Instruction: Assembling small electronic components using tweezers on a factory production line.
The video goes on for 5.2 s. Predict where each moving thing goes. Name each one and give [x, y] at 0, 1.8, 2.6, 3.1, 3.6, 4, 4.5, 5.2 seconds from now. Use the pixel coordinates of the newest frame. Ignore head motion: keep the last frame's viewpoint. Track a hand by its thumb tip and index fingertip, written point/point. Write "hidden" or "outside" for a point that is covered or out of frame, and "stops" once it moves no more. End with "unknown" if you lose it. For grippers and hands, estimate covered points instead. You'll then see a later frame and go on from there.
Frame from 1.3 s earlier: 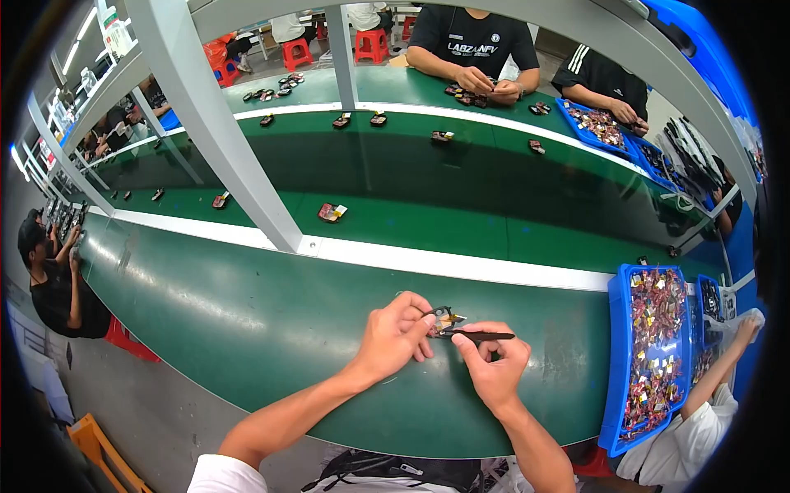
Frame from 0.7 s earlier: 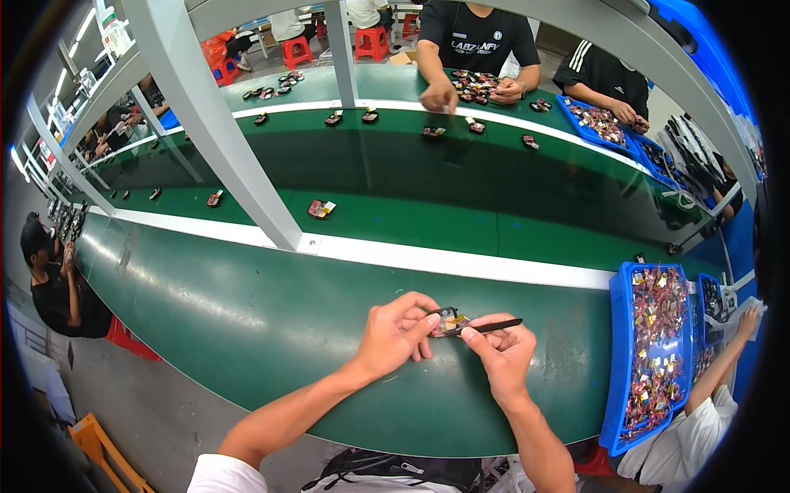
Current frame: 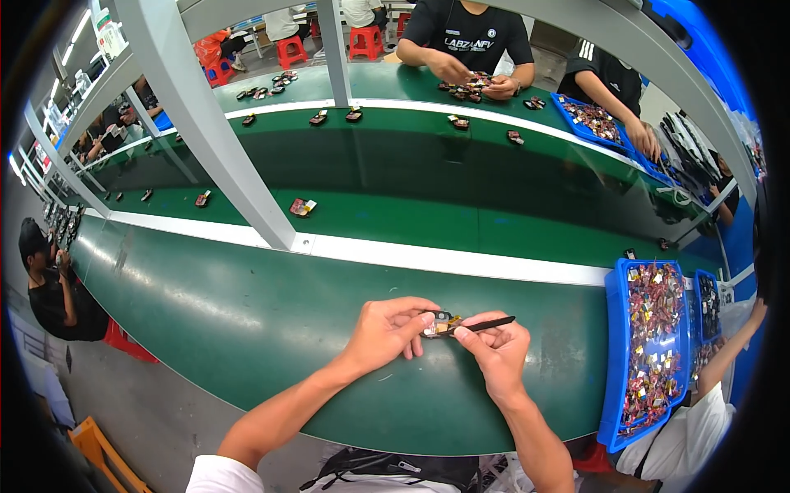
black tweezers: [483, 325] [485, 339] [474, 359] [469, 363] [472, 352] [480, 340] [475, 335] [473, 318]
small black module with red wires and yellow-taped battery: [441, 324] [447, 324] [457, 331] [461, 332] [462, 271] [463, 250] [414, 246] [414, 246]
left hand: [429, 317]/[436, 309] [430, 313]/[440, 306] [437, 322]/[444, 313] [438, 328]/[442, 315] [434, 253]/[432, 246] [432, 255]/[429, 237] [454, 336]/[466, 317] [451, 322]/[455, 310]
right hand: [459, 330]/[465, 322] [461, 337]/[470, 332] [453, 349]/[455, 350] [449, 350]/[448, 353] [455, 343]/[461, 341] [462, 334]/[471, 331] [465, 337]/[472, 330] [458, 321]/[464, 315]

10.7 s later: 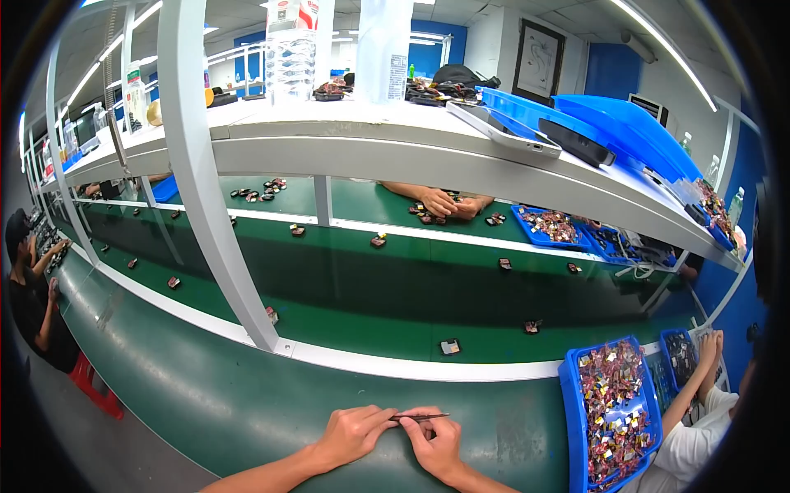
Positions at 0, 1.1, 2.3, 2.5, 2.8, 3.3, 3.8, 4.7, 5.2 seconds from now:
black tweezers: [413, 417] [419, 417] [434, 399] [436, 398] [429, 400] [426, 403] [439, 401] [445, 406] [444, 397]
small black casing with grey square panel: [449, 346] [449, 346] [449, 346] [449, 346] [429, 351] [421, 351] [401, 386] [449, 401] [502, 414]
left hand: [391, 422]/[393, 412] [393, 423]/[395, 413] [384, 401]/[381, 381] [383, 347]/[385, 337] [395, 326]/[390, 326] [385, 330]/[379, 330] [397, 361]/[396, 360] [412, 388]/[414, 386] [402, 367]/[409, 373]
right hand: [404, 419]/[408, 414] [407, 419]/[410, 415] [420, 401]/[422, 397] [418, 400]/[421, 396] [413, 401]/[417, 398] [411, 406]/[417, 402] [430, 401]/[431, 401] [432, 402]/[427, 400] [428, 395]/[425, 394]

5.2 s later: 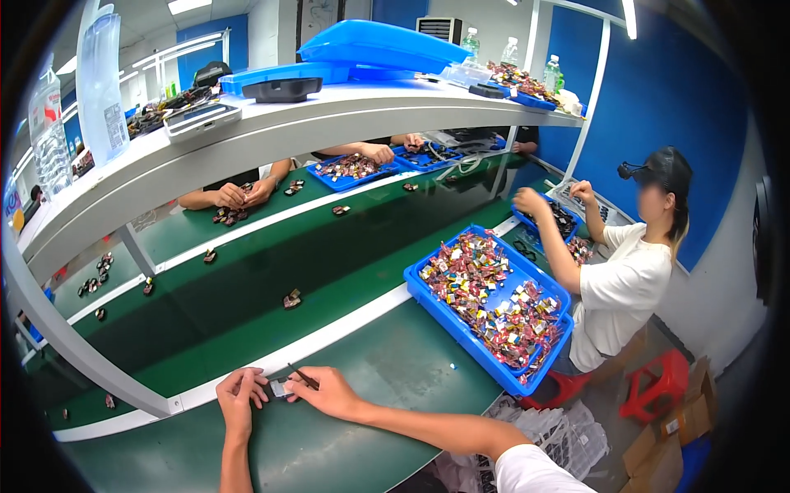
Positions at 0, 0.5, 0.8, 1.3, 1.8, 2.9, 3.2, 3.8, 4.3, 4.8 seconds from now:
black tweezers: [305, 378] hidden hidden hidden hidden [322, 406] [317, 408] [332, 362] [321, 378] [327, 389]
small black casing with grey square panel: [280, 388] [402, 291] [522, 224] hidden hidden hidden hidden hidden hidden hidden
small black module with red wires and yellow-taped battery: [293, 299] [293, 299] [293, 299] [293, 299] [293, 299] [293, 299] [243, 324] [253, 395] [264, 399] [268, 399]
left hand: [251, 371]/[262, 373] [264, 373]/[271, 375] [262, 377]/[269, 378] [272, 371]/[277, 371] [276, 366]/[282, 367] [238, 323]/[237, 320] [248, 319]/[244, 322] [276, 374]/[276, 373] [287, 393]/[284, 388] [287, 397]/[285, 391]
right hand: [288, 384]/[288, 384] [414, 288]/[408, 294] [529, 220]/[529, 227] [566, 252]/[566, 249] [558, 232]/[566, 233] [305, 381]/[316, 410] [299, 390]/[313, 413] [323, 356]/[322, 362] [313, 390]/[311, 382] [316, 399]/[317, 393]

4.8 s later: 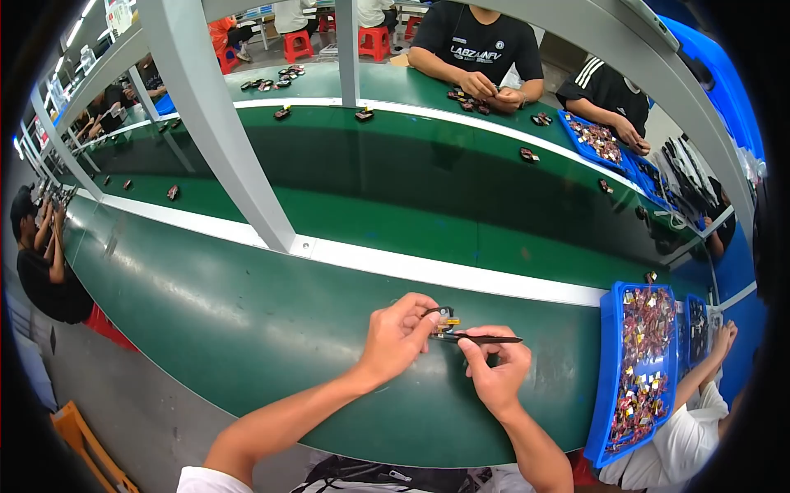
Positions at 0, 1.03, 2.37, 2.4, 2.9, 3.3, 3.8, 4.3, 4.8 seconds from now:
black tweezers: [484, 339] [491, 334] [491, 349] [491, 348] [490, 349] [488, 349] [485, 354] [477, 373] [480, 371]
small black module with red wires and yellow-taped battery: [444, 323] [455, 326] [459, 329] [459, 328] [456, 329] [458, 328] [460, 330] stops
left hand: [435, 316]/[435, 308] [441, 321]/[443, 312] [443, 322]/[454, 313] [443, 322]/[454, 313] [441, 323]/[451, 315] [442, 323]/[450, 314] [443, 325]/[451, 316] [443, 325]/[449, 322] [444, 326]/[448, 324]
right hand: [465, 340]/[470, 335] [471, 337]/[476, 331] [467, 344]/[473, 341] [467, 344]/[473, 341] [466, 345]/[473, 342] [466, 346]/[473, 340] [464, 350]/[470, 348] [462, 360]/[457, 359] [461, 355]/[458, 360]

